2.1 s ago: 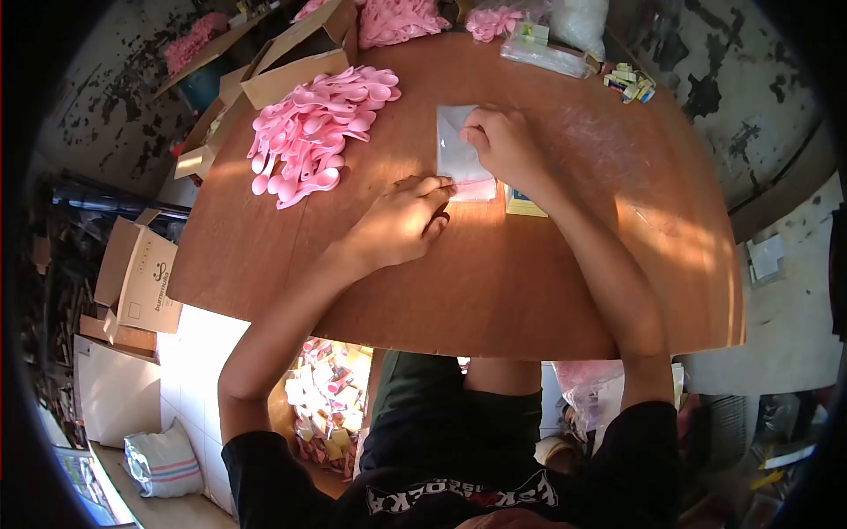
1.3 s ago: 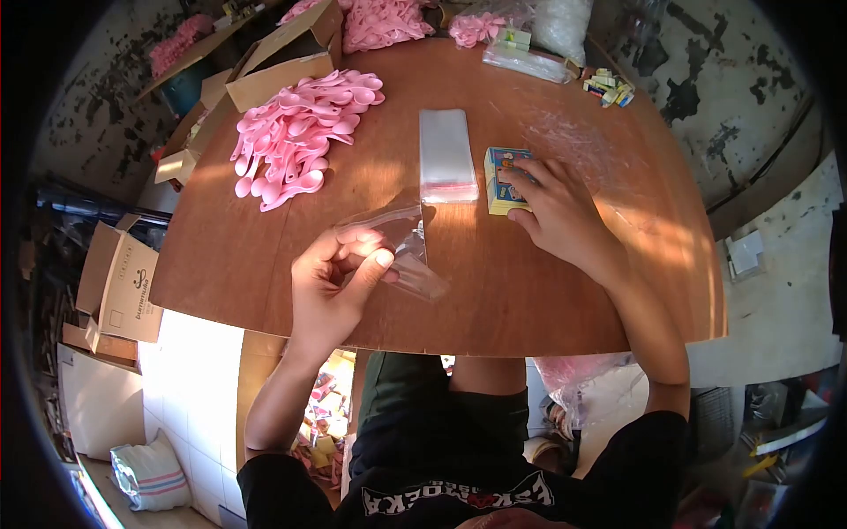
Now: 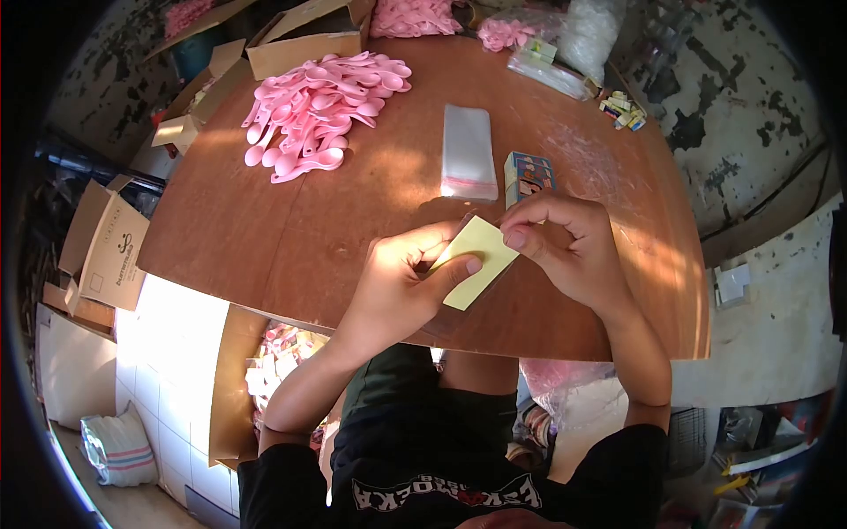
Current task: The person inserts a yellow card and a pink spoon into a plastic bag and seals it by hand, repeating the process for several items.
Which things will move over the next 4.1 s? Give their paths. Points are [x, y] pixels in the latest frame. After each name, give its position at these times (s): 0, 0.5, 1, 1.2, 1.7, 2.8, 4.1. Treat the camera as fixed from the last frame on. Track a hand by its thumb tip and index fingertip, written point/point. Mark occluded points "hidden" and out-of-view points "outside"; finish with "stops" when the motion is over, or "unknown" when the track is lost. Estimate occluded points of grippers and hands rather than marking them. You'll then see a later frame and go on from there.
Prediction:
clear plastic bag: [463, 258] [509, 252] [397, 273] [397, 270] [396, 266] [476, 283] [521, 262]
yellow card with blue printed face: [474, 262] [432, 292] [397, 317] [399, 318] [399, 318] [453, 328] [521, 288]
pink plastic spoon: hidden hidden hidden hidden hidden [491, 230] [527, 270]
left hand: [478, 264]/[480, 232] [486, 293]/[491, 246] [410, 285]/[392, 241] [409, 282]/[394, 239] [408, 282]/[394, 240] [490, 299]/[479, 253] [505, 263]/[493, 211]
right hand: [506, 238]/[507, 232] [500, 296]/[479, 291] [392, 136]/[383, 126] [365, 95]/[366, 77] [363, 76]/[360, 67] [514, 176]/[507, 165] [547, 234]/[540, 219]

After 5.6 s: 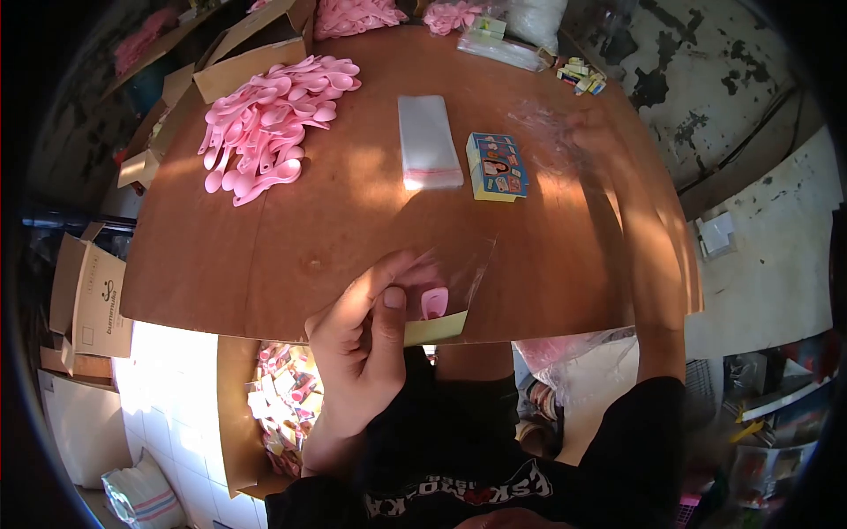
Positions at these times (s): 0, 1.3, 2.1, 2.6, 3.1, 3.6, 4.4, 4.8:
clear plastic bag: [447, 291] [455, 248] [441, 258] [438, 272] [438, 277] [431, 318] hidden hidden
yellow card with blue printed face: [435, 328] [449, 285] [441, 291] [438, 294] [438, 296] [434, 337] hidden hidden
pink plastic spoon: [434, 305] [435, 241] [433, 250] [429, 252] [429, 254] [421, 309] hidden hidden
left hand: [395, 288]/[412, 256] [446, 252]/[422, 199] [413, 232]/[423, 220] [406, 240]/[418, 227] [397, 247]/[415, 245] [420, 332]/[414, 307] [437, 407]/[454, 387] [442, 215]/[435, 164]
right hand: [580, 130]/[573, 122] [473, 211]/[455, 192] [465, 229]/[452, 220] [467, 234]/[452, 230] [471, 243]/[453, 243] [466, 290]/[452, 277] [435, 153]/[433, 154] [442, 124]/[439, 124]

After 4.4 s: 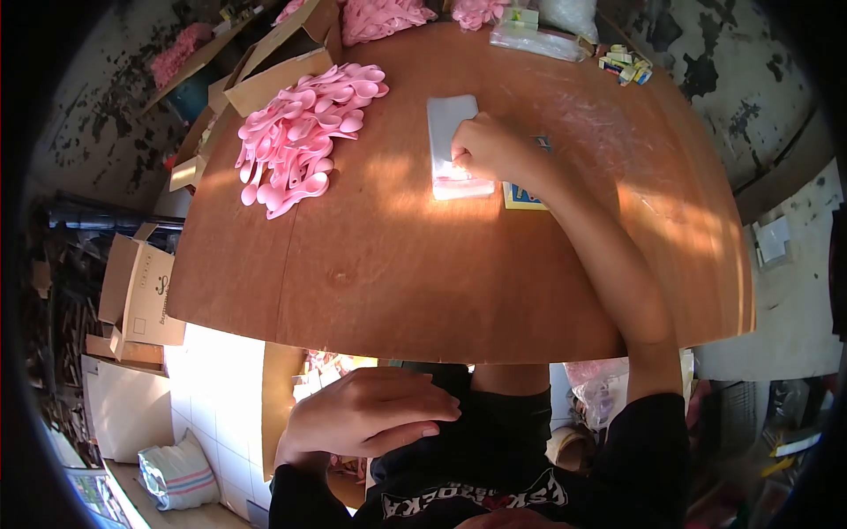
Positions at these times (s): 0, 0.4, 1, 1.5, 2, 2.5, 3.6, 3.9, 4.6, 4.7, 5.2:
clear plastic bag: [450, 145] [462, 147] [435, 305] [414, 263] [468, 284] [457, 317] [362, 301] [354, 296] [358, 292] [360, 294] [470, 300]
yellow card with blue printed face: [528, 185] [528, 185] [528, 185] [528, 169] [546, 190] [488, 254] [376, 350] [370, 340] [370, 337] [371, 338] [462, 348]
pink plastic spoon: hidden hidden hidden hidden hidden hidden hidden hidden [341, 162] [404, 137] [529, 182]
left hand: [434, 433]/[453, 416] [464, 230]/[456, 175] [442, 302]/[439, 286] [415, 267]/[390, 221] [467, 268]/[447, 223] [470, 294]/[456, 244] [381, 316]/[359, 282] [375, 308]/[354, 277] [373, 305]/[354, 277] [376, 304]/[355, 274] [479, 317]/[469, 274]
right hand: [463, 160]/[462, 160] [465, 129]/[463, 130] [469, 305]/[473, 296] [544, 208]/[543, 186] [601, 184]/[599, 163] [532, 236]/[529, 217] [356, 214]/[343, 195] [300, 192]/[293, 177] [364, 176]/[370, 152] [422, 152]/[414, 142] [524, 186]/[505, 173]

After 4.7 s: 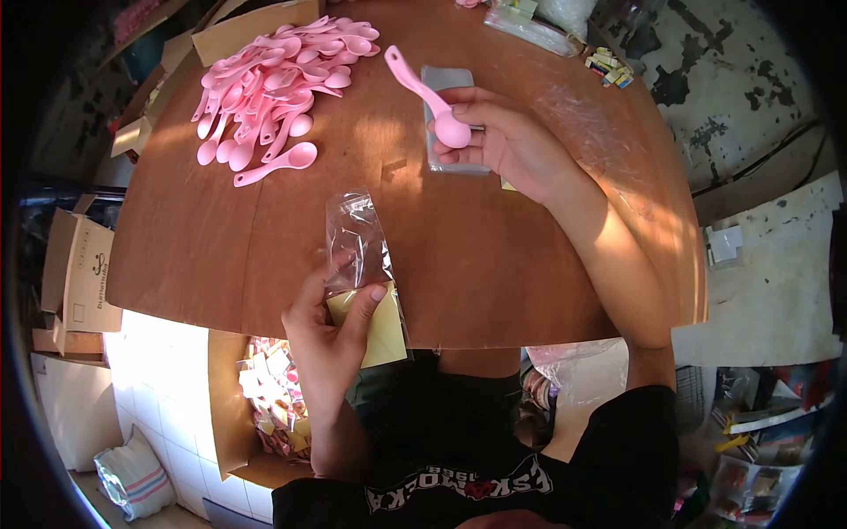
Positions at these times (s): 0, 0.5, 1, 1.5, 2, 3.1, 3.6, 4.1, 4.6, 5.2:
clear plastic bag: [363, 275] [488, 282] [488, 296] [485, 297] [566, 181] [509, 343] [490, 303] [529, 293] [515, 261] [479, 257]
yellow card with blue printed face: [372, 327] [486, 336] [499, 344] [485, 350] [535, 209] [490, 388] [492, 369] [518, 347] [530, 309] [484, 304]
pink plastic spoon: [429, 98] [579, 171] [517, 244] [494, 276] [580, 187] hidden [465, 323] [480, 290] [496, 255] [458, 249]
left hand: [379, 287]/[352, 250] [494, 301]/[486, 255] [510, 299]/[501, 270] [499, 306]/[488, 267] [483, 298]/[450, 230] [504, 311]/[509, 279] [456, 290]/[457, 259] [505, 256]/[505, 238] [512, 272]/[506, 218] [452, 239]/[456, 215]
right hand: [452, 118]/[435, 106] [578, 175]/[552, 157] [517, 262]/[494, 248] [517, 244]/[505, 222] [610, 191]/[615, 156] [533, 282]/[535, 275] [685, 119]/[678, 107] [535, 299]/[522, 247] [541, 242]/[532, 230] [518, 229]/[498, 214]

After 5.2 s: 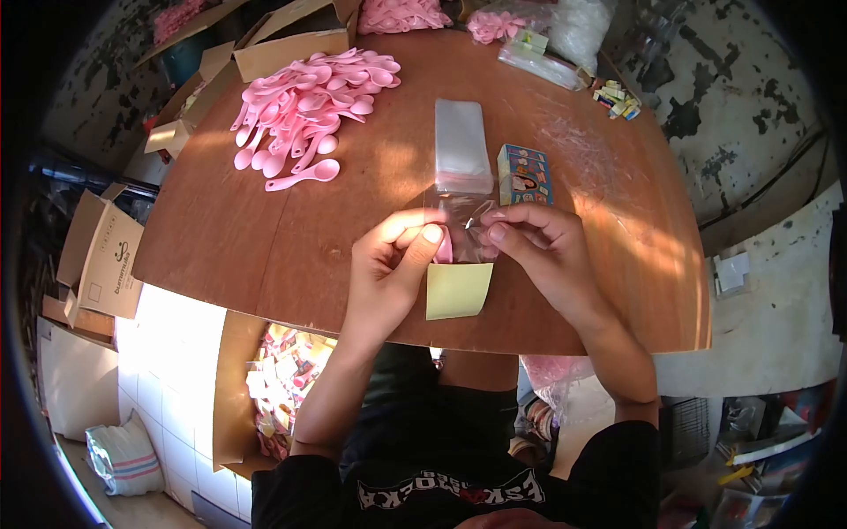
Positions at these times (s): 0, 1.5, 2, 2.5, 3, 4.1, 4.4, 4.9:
clear plastic bag: [461, 255] [370, 383] hidden hidden hidden hidden hidden hidden
yellow card with blue printed face: [458, 290] [361, 398] hidden hidden hidden hidden hidden hidden
pink plastic spoon: [443, 247] [360, 376] hidden hidden hidden hidden hidden hidden
clear plastic bag: [462, 145] [462, 145] [462, 145] [469, 145] [435, 254] [430, 256] [396, 274] [342, 274]
yellow card with blue printed face: [527, 177] [527, 177] [527, 177] [527, 177] [542, 175] [421, 244] [374, 295] [323, 312]
left hand: [437, 237]/[443, 219] [363, 391]/[370, 371] [417, 438]/[448, 404] [450, 210]/[446, 178] [417, 249]/[417, 233] [435, 257]/[442, 248] [416, 285]/[425, 254] [357, 293]/[351, 270]
right hand: [495, 232]/[480, 221] [493, 222]/[487, 208] [467, 157]/[463, 156] [489, 140]/[489, 140] [536, 212]/[533, 195] [471, 217]/[473, 208] [434, 295]/[423, 268] [322, 186]/[315, 166]

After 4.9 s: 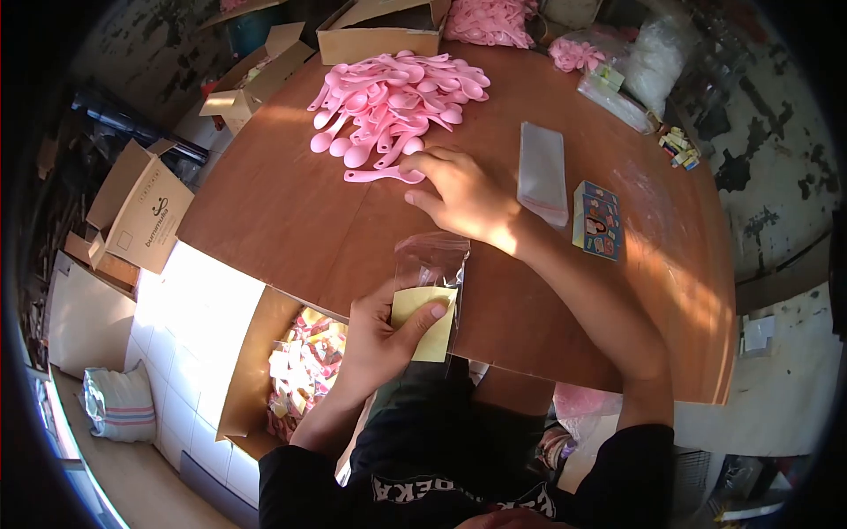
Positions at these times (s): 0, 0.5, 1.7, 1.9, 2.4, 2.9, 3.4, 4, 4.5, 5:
clear plastic bag: [430, 284] [478, 281] [573, 324] [552, 340] [528, 377] [534, 370] [558, 360] [618, 286] [573, 282] [560, 307]
yellow card with blue printed face: [423, 324] [465, 317] [528, 362] [515, 377] [519, 388] [523, 400] [549, 382] [573, 298] [540, 313] [532, 312]
pink plastic spoon: [384, 173] [534, 163] [556, 308] [532, 341] [535, 358] [538, 379] [561, 362] [585, 293] [567, 279] [557, 276]
left hand: [442, 305]/[436, 281] [484, 299]/[477, 272] [550, 316]/[560, 303] [533, 328]/[543, 313] [517, 373]/[525, 357] [521, 367]/[547, 339] [540, 361]/[560, 333] [582, 332]/[573, 237] [559, 298]/[553, 242] [530, 266]/[539, 255]
right hand: [416, 190]/[411, 168] [534, 186]/[527, 179] [588, 303]/[590, 284] [562, 331]/[563, 322] [537, 356]/[539, 342] [734, 275]/[735, 267] [667, 214]/[661, 191] [617, 292]/[621, 278] [595, 279]/[581, 263] [583, 283]/[573, 272]

